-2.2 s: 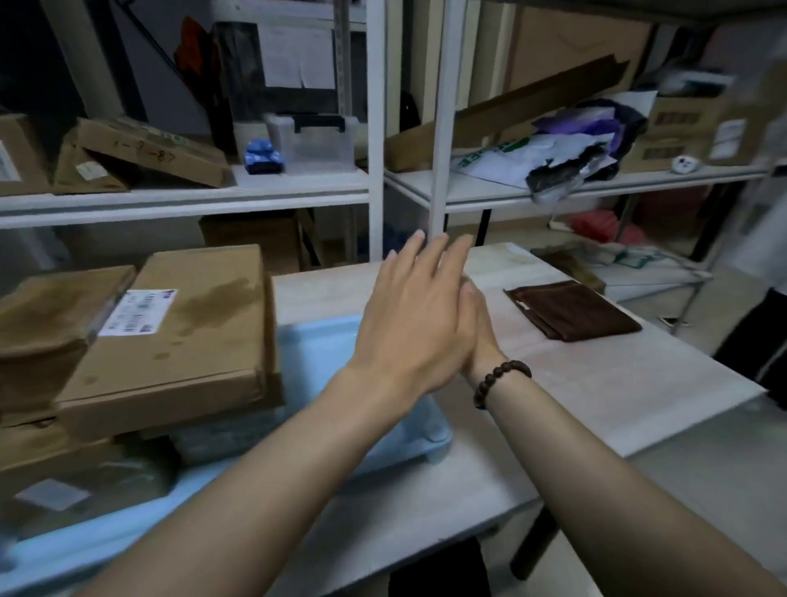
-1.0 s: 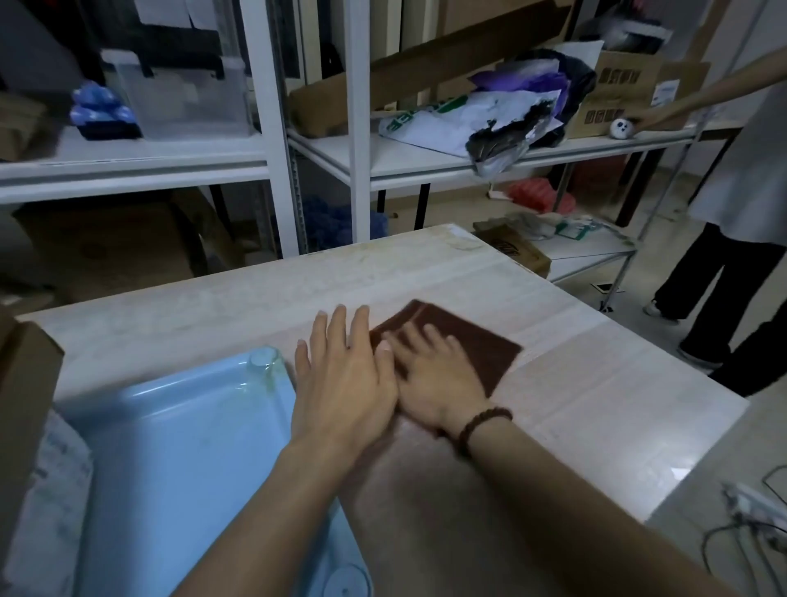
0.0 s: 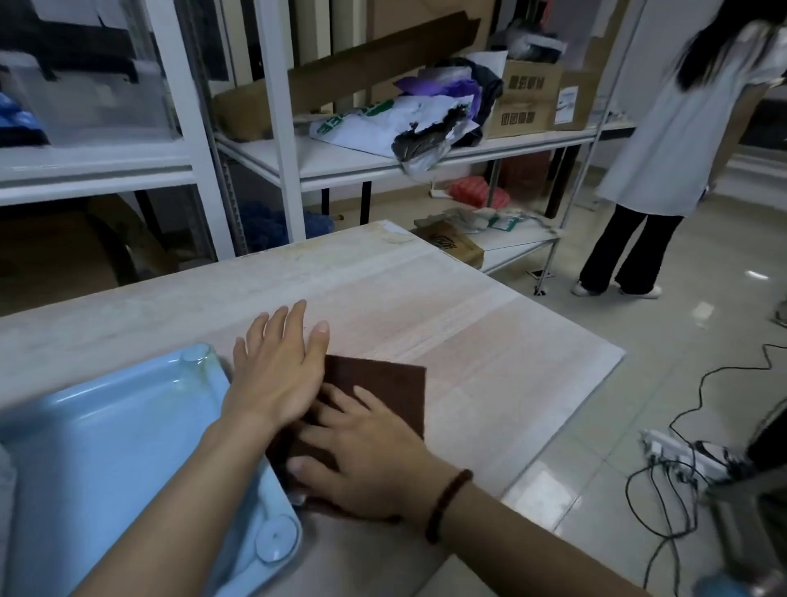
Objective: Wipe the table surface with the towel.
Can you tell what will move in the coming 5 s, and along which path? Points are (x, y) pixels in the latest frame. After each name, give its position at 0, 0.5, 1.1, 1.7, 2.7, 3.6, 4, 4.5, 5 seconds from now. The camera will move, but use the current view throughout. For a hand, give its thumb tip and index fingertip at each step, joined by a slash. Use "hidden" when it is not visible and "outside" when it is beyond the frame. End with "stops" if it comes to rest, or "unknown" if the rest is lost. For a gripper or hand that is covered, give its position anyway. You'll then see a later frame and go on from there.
brown towel: (354, 425) (377, 448) (430, 403) (538, 358) (518, 366) (510, 379) (459, 372) (411, 373) (362, 411)
right hand: (292, 460)/(283, 417) (337, 484)/(321, 433) (394, 420)/(387, 379) (495, 347)/(500, 326) (475, 354)/(480, 330) (458, 370)/(465, 341) (412, 366)/(418, 336) (364, 380)/(370, 345) (303, 434)/(301, 389)

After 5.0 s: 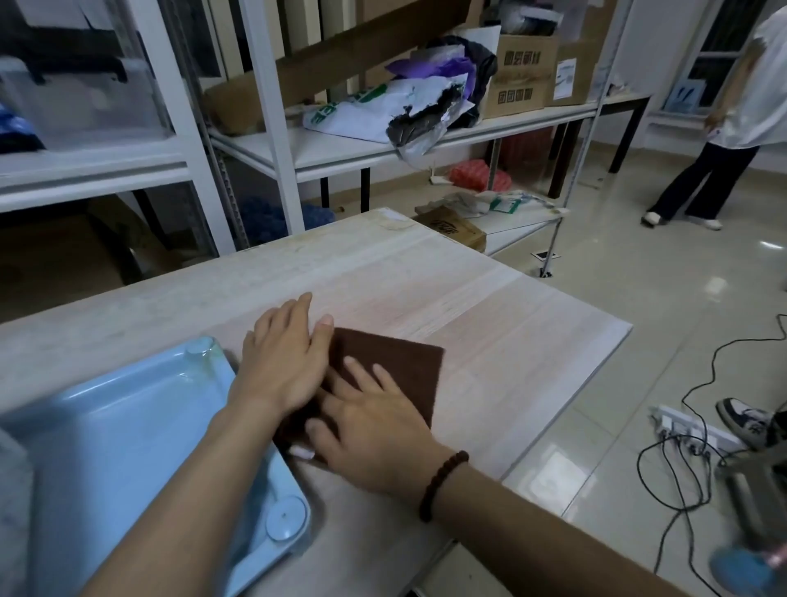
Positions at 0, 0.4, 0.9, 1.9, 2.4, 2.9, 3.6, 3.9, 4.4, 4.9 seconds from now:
brown towel: (365, 394) (380, 359) (354, 351) (407, 353) (387, 330) (372, 312) (376, 283) (387, 261) (358, 290) (354, 291)
left hand: (322, 316)/(305, 290) (322, 314)/(305, 290) (315, 305)/(299, 281) (309, 312)/(289, 280) (335, 300)/(310, 265) (339, 229)/(354, 241) (410, 300)/(392, 225) (363, 275)/(374, 225) (322, 249)/(344, 256) (360, 249)/(373, 242)
right hand: (309, 420)/(305, 377) (331, 380)/(326, 343) (315, 384)/(300, 349) (408, 309)/(415, 305) (395, 269)/(382, 268) (379, 222)/(353, 238) (406, 221)/(364, 246) (419, 218)/(379, 241) (312, 279)/(355, 204) (333, 273)/(311, 231)

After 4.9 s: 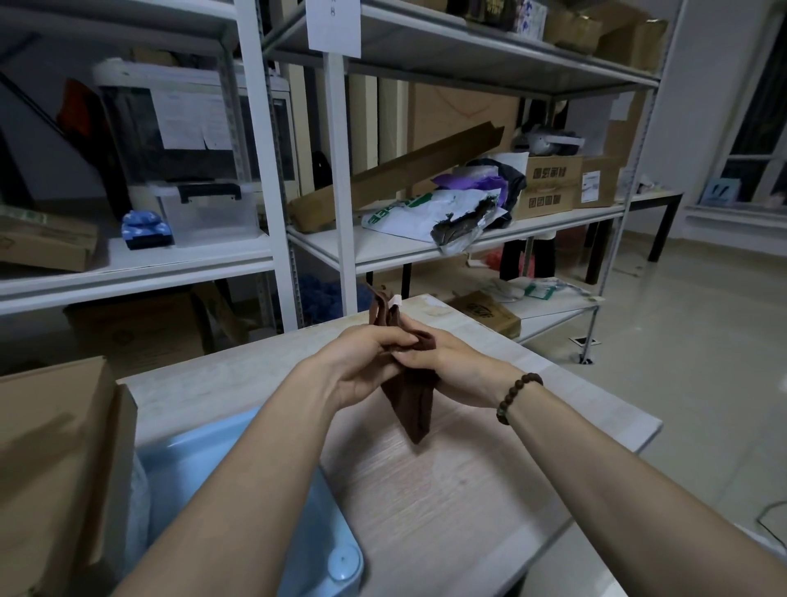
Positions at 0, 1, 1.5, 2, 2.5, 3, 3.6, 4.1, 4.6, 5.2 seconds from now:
brown towel: (406, 373) (398, 320) (420, 334) (409, 291) (438, 448) (427, 482) (436, 480) (476, 474) (434, 511) (512, 431)
left hand: (413, 341)/(423, 335) (385, 225)/(403, 206) (365, 180)/(352, 167) (379, 216)/(381, 196) (377, 363)/(382, 343) (365, 379)/(365, 364) (387, 392)/(377, 378) (390, 393)/(379, 378) (385, 389)/(388, 379) (384, 389)/(390, 384)
right hand: (391, 358)/(375, 324) (422, 252)/(413, 268) (441, 211)/(431, 207) (461, 249)/(445, 229) (455, 388)/(458, 362) (394, 434)/(411, 414) (378, 462)/(374, 434) (437, 462)/(425, 427) (393, 498)/(379, 457) (459, 405)/(470, 382)

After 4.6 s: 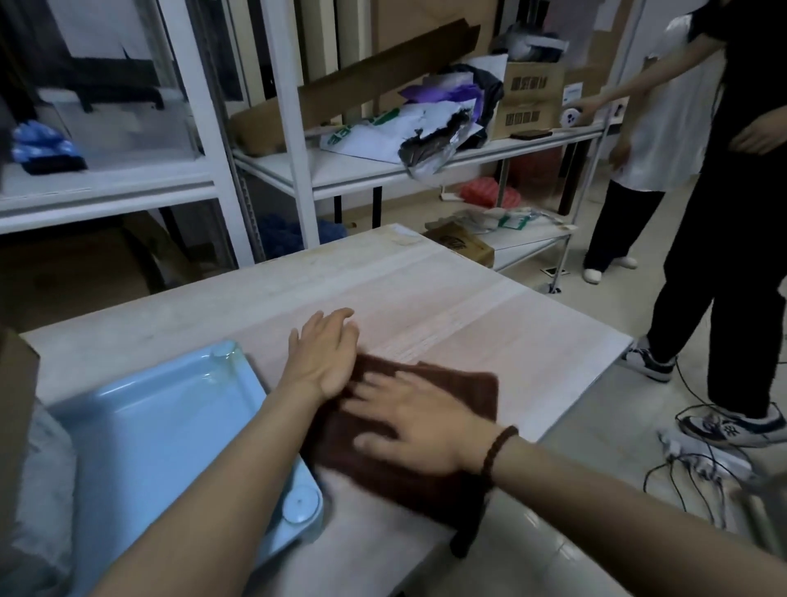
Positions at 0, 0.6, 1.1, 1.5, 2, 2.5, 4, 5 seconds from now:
brown towel: (403, 441) (484, 358) (433, 365) (483, 349) (493, 341) (500, 351) (368, 297) (388, 377)
left hand: (347, 321)/(351, 311) (346, 321)/(354, 316) (347, 321)/(351, 315) (349, 324)/(353, 316) (349, 323)/(352, 314) (348, 322)/(351, 312) (281, 263)/(302, 275) (356, 368)/(351, 366)
right hand: (359, 432)/(344, 392) (430, 334)/(441, 310) (389, 349)/(397, 321) (437, 324)/(455, 306) (447, 319)/(469, 303) (452, 329)/(468, 310) (427, 226)/(418, 211) (420, 348)/(420, 346)

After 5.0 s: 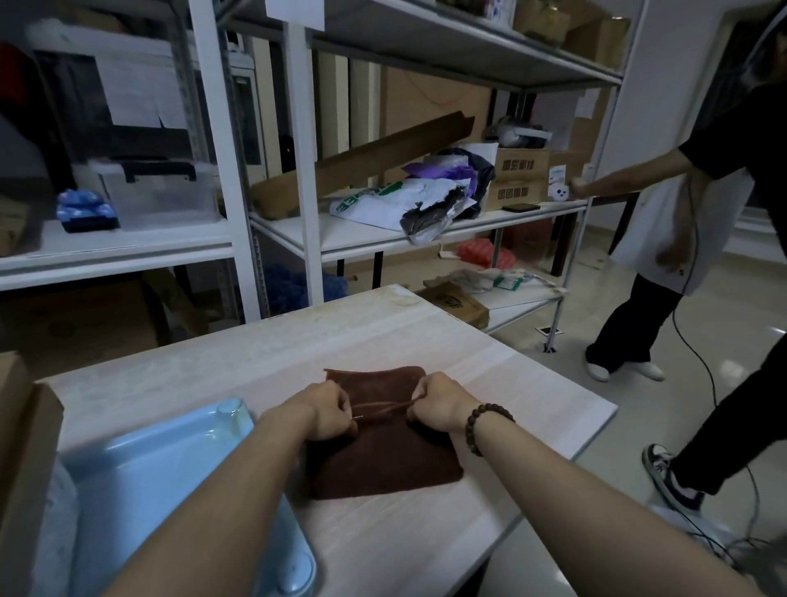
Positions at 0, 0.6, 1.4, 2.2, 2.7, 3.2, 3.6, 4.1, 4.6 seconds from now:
brown towel: (384, 437) (385, 481) (369, 457) (478, 415) (425, 433) (354, 493) (378, 439) (453, 406) (450, 409)
left hand: (353, 427)/(349, 425) (363, 466)/(367, 452) (344, 388)/(338, 367) (322, 380)/(312, 363) (325, 377)/(310, 370) (318, 371)/(302, 370) (318, 373)/(296, 355) (330, 376)/(307, 348) (329, 371)/(324, 327)
right hand: (415, 409)/(415, 407) (419, 431)/(397, 429) (328, 444)/(343, 407) (445, 403)/(469, 379) (393, 427)/(406, 388) (317, 499)/(315, 441) (345, 432)/(359, 394) (392, 424)/(395, 388) (406, 429)/(381, 397)

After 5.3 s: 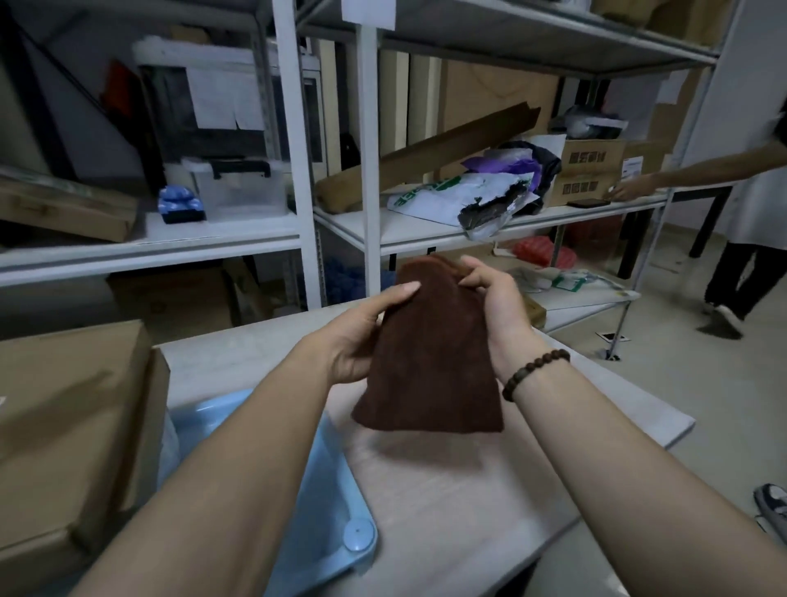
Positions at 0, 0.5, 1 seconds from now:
brown towel: (430, 354) (426, 330) (284, 284)
left hand: (421, 290)/(437, 314) (394, 273)/(415, 298) (263, 214)/(235, 197)
right hand: (460, 289)/(452, 257) (448, 239)/(427, 209) (323, 231)/(329, 204)

